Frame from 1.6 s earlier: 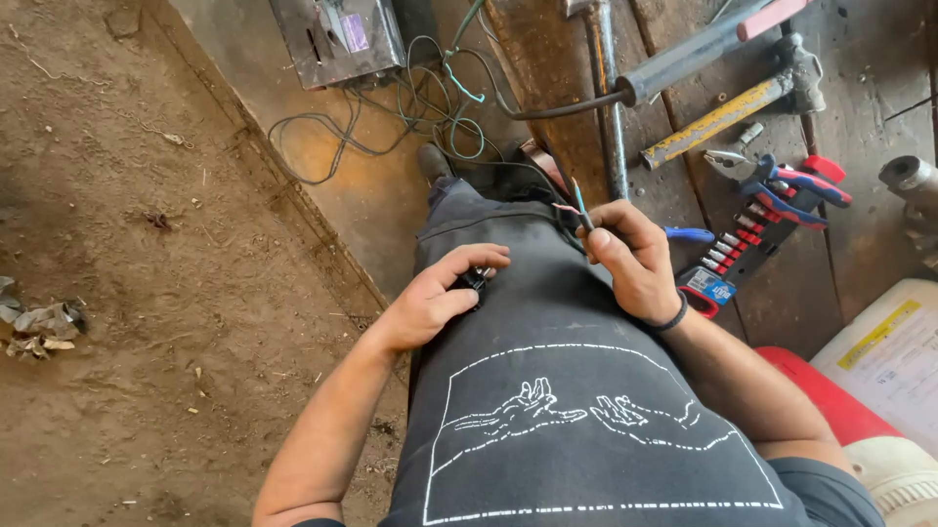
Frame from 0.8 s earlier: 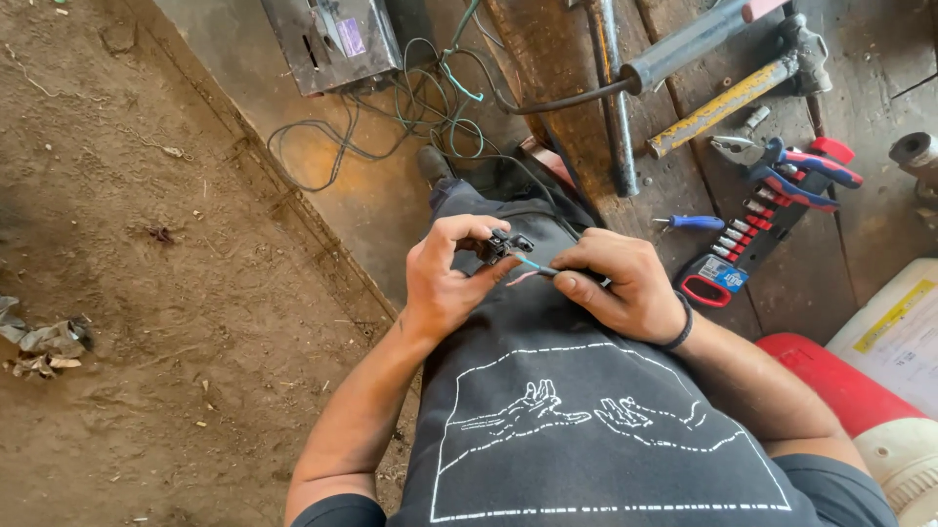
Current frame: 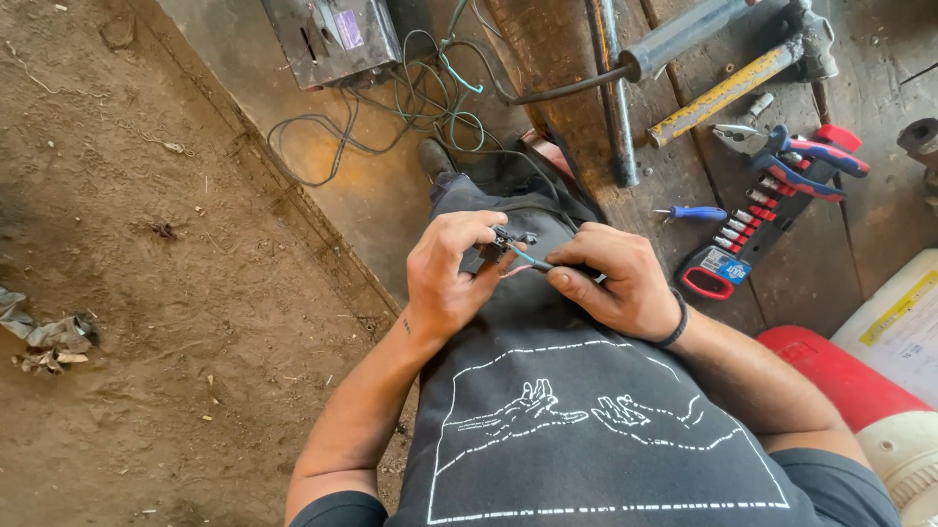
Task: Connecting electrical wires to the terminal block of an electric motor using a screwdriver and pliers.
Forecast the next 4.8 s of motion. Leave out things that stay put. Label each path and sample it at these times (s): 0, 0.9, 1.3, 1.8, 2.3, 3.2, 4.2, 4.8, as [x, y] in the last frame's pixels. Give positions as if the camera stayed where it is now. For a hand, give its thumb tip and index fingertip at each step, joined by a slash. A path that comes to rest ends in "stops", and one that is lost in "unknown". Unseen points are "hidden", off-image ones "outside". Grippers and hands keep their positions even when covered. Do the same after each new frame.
black electrical plug: [503, 242] [548, 227] [553, 230] [555, 222] [561, 231] [561, 233] [564, 236] [568, 243]
black power cord with stripped wires: [542, 265] [575, 242] [579, 247] [572, 239] [577, 246] [582, 248] [583, 252] [588, 257]
left hand: [519, 240]/[494, 233] [531, 236]/[540, 214] [537, 243]/[552, 223] [546, 238]/[548, 206] [547, 241]/[560, 219] [542, 255]/[559, 227] [545, 253]/[559, 234] [550, 262]/[565, 240]
right hand: [554, 270]/[545, 265] [553, 242]/[553, 238] [560, 243]/[563, 243] [561, 236]/[561, 229] [561, 245]/[562, 242] [566, 240]/[570, 234] [565, 252]/[574, 240] [572, 249]/[575, 252]

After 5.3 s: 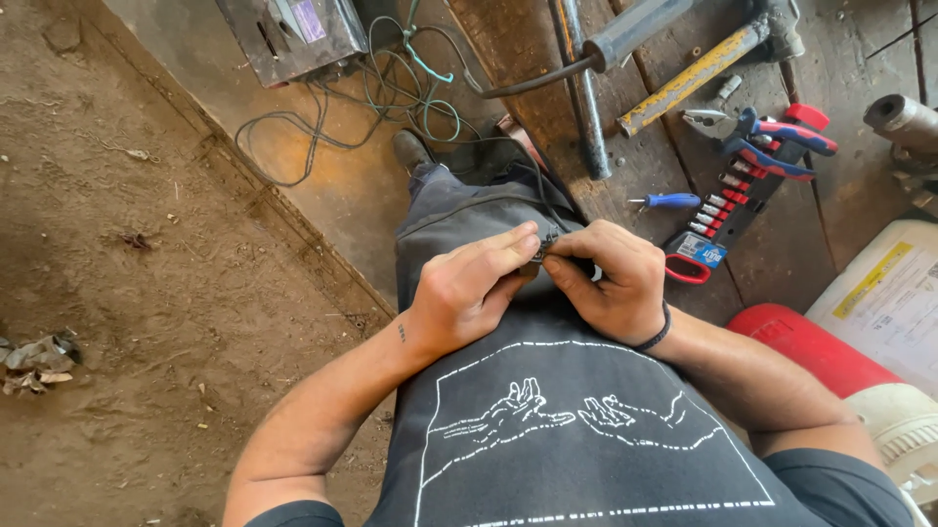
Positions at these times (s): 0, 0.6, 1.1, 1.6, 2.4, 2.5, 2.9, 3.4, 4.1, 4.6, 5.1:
black electrical plug: [544, 246] [542, 211] [560, 195] [557, 199] [567, 212] [559, 213] [566, 219] stops
black power cord with stripped wires: [563, 258] [565, 226] [573, 223] [572, 227] [578, 231] [570, 230] [584, 243] [588, 243] [595, 246] [594, 247] [588, 234]
left hand: [529, 266]/[540, 241] [541, 239]/[547, 178] [539, 203]/[557, 163] [543, 211]/[565, 170] [565, 232]/[577, 187] [554, 229]/[562, 185] [559, 232]/[579, 198] [563, 227]/[588, 196] [562, 232]/[589, 205] [563, 229]/[588, 196] [560, 224]/[578, 191]
right hand: [546, 252]/[550, 253] [552, 234]/[583, 203] [549, 235]/[583, 166] [570, 231]/[570, 215] [585, 245]/[577, 230] [581, 242]/[573, 230] [567, 237]/[578, 227] [565, 232]/[568, 226] [572, 228]/[581, 231] [569, 226]/[576, 232] [571, 234]/[606, 210]

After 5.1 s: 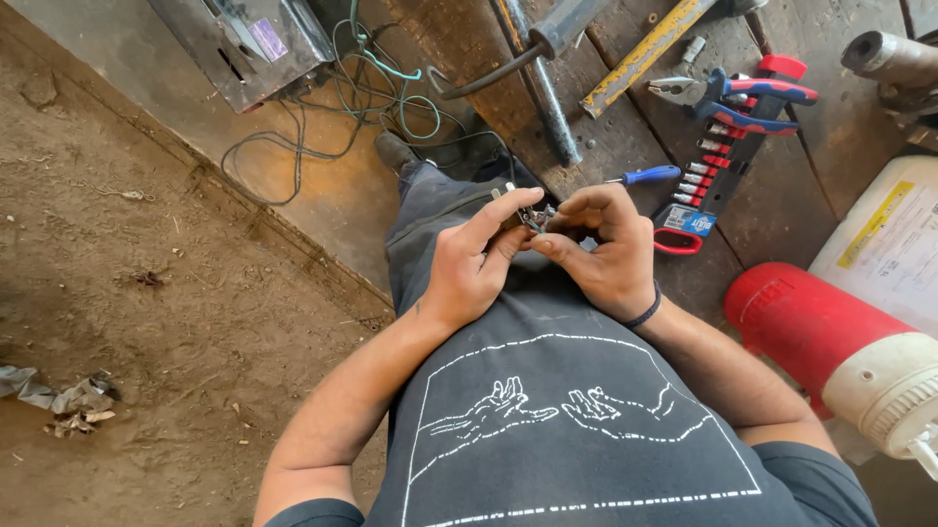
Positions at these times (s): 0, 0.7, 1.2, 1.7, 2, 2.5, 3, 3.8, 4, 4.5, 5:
black electrical plug: [528, 215] [531, 201] [532, 209] [530, 214] [529, 217] [526, 221] [529, 223] [631, 145] [628, 131] [629, 140] [631, 152]
black power cord with stripped wires: [554, 231] [542, 221] [498, 166] [485, 169] [482, 171] [476, 179] [472, 183] [611, 183] [614, 169] [611, 164] [612, 178]
small blue screwdriver: [646, 174] [650, 172] [566, 224] [554, 227] [562, 234] [561, 239] [555, 236] [711, 142] [732, 114] [722, 134] [691, 173]
left hand: [521, 226]/[532, 192] [531, 211]/[541, 179] [525, 220]/[540, 191] [527, 228]/[545, 200] [527, 232]/[542, 204] [523, 235]/[537, 206] [527, 237]/[543, 210] [618, 156]/[653, 138] [618, 142]/[657, 126] [615, 145]/[658, 139] [620, 153]/[662, 146]
right hand: [537, 233]/[568, 204] [645, 182]/[647, 159] [592, 242]/[581, 220] [588, 244]/[571, 222] [555, 248]/[628, 242] [558, 266]/[638, 250] [550, 255]/[623, 231] [687, 164]/[729, 146] [681, 146]/[719, 127] [686, 191]/[685, 162] [656, 224]/[681, 189]

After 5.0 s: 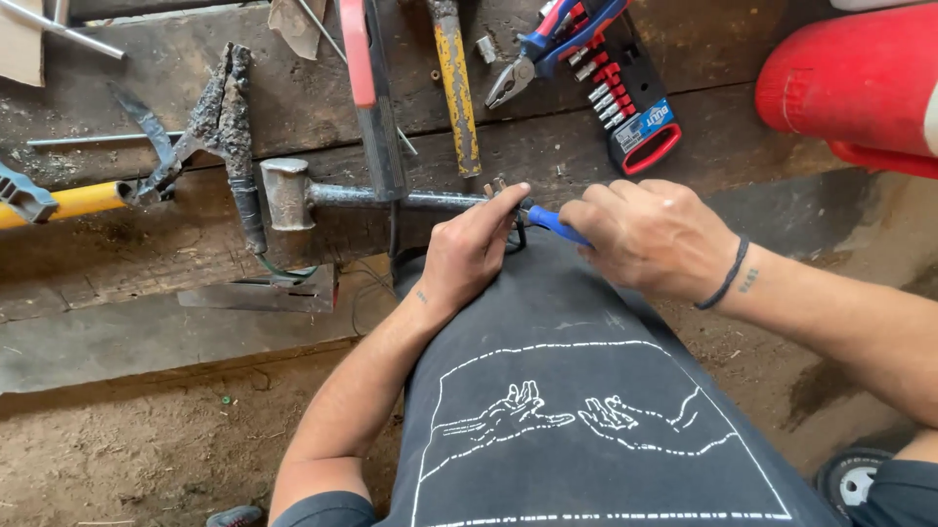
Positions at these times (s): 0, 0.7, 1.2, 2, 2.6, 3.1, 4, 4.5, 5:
black electrical plug: [513, 212] [511, 214] [515, 215] [506, 221] [530, 235] [527, 234] stops
black power cord with stripped wires: [519, 243] [522, 247] [522, 246] [520, 244] [393, 239] [389, 242] [532, 248] stops
small blue screwdriver: [551, 221] [553, 216] [554, 211] [549, 229] [569, 243] stops
left hand: [509, 215]/[527, 188] [509, 216]/[525, 190] [509, 220]/[525, 196] [515, 230]/[515, 196] [538, 251]/[535, 218] [533, 246]/[528, 215] [524, 235]/[536, 215] [527, 236]/[539, 217] [531, 238]/[539, 217]
right hand: [582, 240]/[567, 211] [553, 236]/[600, 213] [555, 221]/[586, 196] [570, 245]/[552, 216] [567, 256]/[599, 244] [568, 239]/[580, 278] [560, 246]/[559, 228] [555, 250]/[556, 221] [553, 247]/[557, 242]

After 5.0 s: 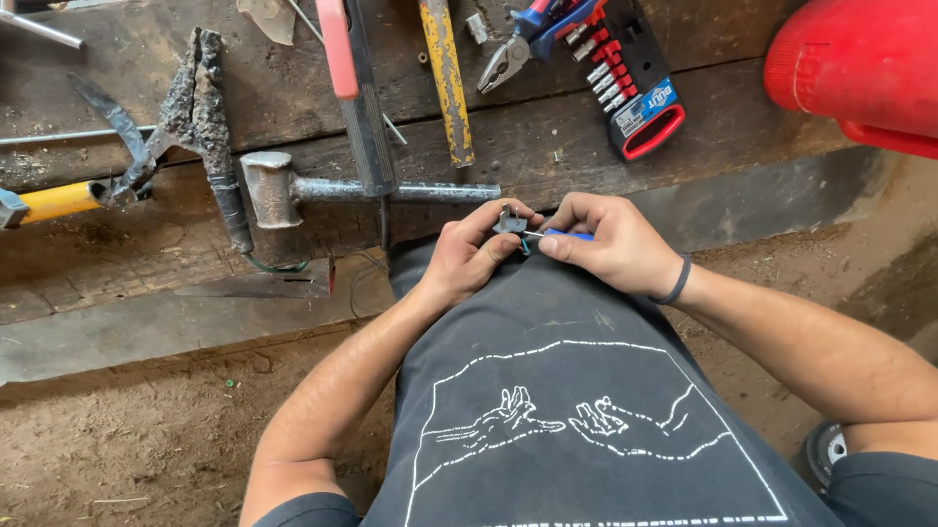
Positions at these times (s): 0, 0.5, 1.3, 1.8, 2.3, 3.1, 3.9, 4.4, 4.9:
black electrical plug: [511, 225] [507, 231] [503, 237] [489, 203] [471, 207] [478, 209] [489, 221] [490, 215] [497, 230]
black power cord with stripped wires: [525, 246] [522, 251] [513, 256] [508, 227] [493, 221] [489, 225] [500, 240] [506, 231] [497, 252]
small blue screwdriver: [563, 237] [556, 246] [537, 247] [553, 184] [552, 153] [552, 153] [535, 157] [580, 192] [546, 239]
left hand: [520, 235]/[529, 211] [516, 242]/[522, 215] [512, 251]/[519, 219] [493, 202]/[504, 185] [482, 183]/[480, 191] [469, 159]/[494, 212] [481, 190]/[489, 229] [477, 164]/[499, 204] [504, 165]/[516, 214]
right hand: [545, 241]/[549, 235] [544, 247]/[549, 235] [536, 242]/[543, 238] [556, 184]/[558, 173] [482, 232]/[486, 212] [493, 219]/[487, 212] [538, 181]/[538, 167] [578, 212]/[587, 178] [555, 260]/[553, 217]

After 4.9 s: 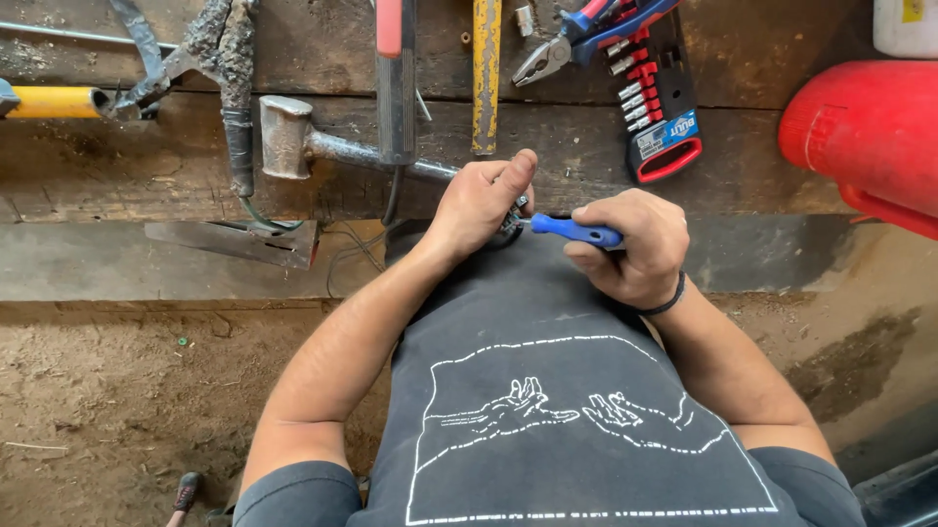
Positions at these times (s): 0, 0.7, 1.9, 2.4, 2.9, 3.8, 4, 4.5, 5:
black electrical plug: [513, 217] [533, 211] [526, 203] [533, 215] [530, 216] [529, 214] [528, 215] [530, 216] [509, 212]
black power cord with stripped wires: [509, 239] [390, 203] [390, 202] [387, 202] [386, 203] [387, 202] [387, 204] [383, 204] [516, 229]
small blue screwdriver: [569, 228] [584, 209] [556, 211] [570, 233] [556, 219] [553, 221] [559, 231] [548, 218] [630, 224]
left hand: [534, 152]/[534, 205] [530, 183]/[542, 201] [522, 182]/[527, 186] [534, 195]/[540, 200] [525, 196]/[532, 205] [525, 194]/[531, 204] [526, 194]/[533, 202] [524, 196]/[533, 201] [499, 194]/[523, 202]
right hand: [572, 251]/[576, 210] [584, 221]/[594, 193] [571, 243]/[561, 232] [565, 250]/[558, 221] [590, 231]/[561, 224] [584, 237]/[551, 230] [559, 251]/[574, 219] [549, 257]/[563, 213] [647, 230]/[647, 193]

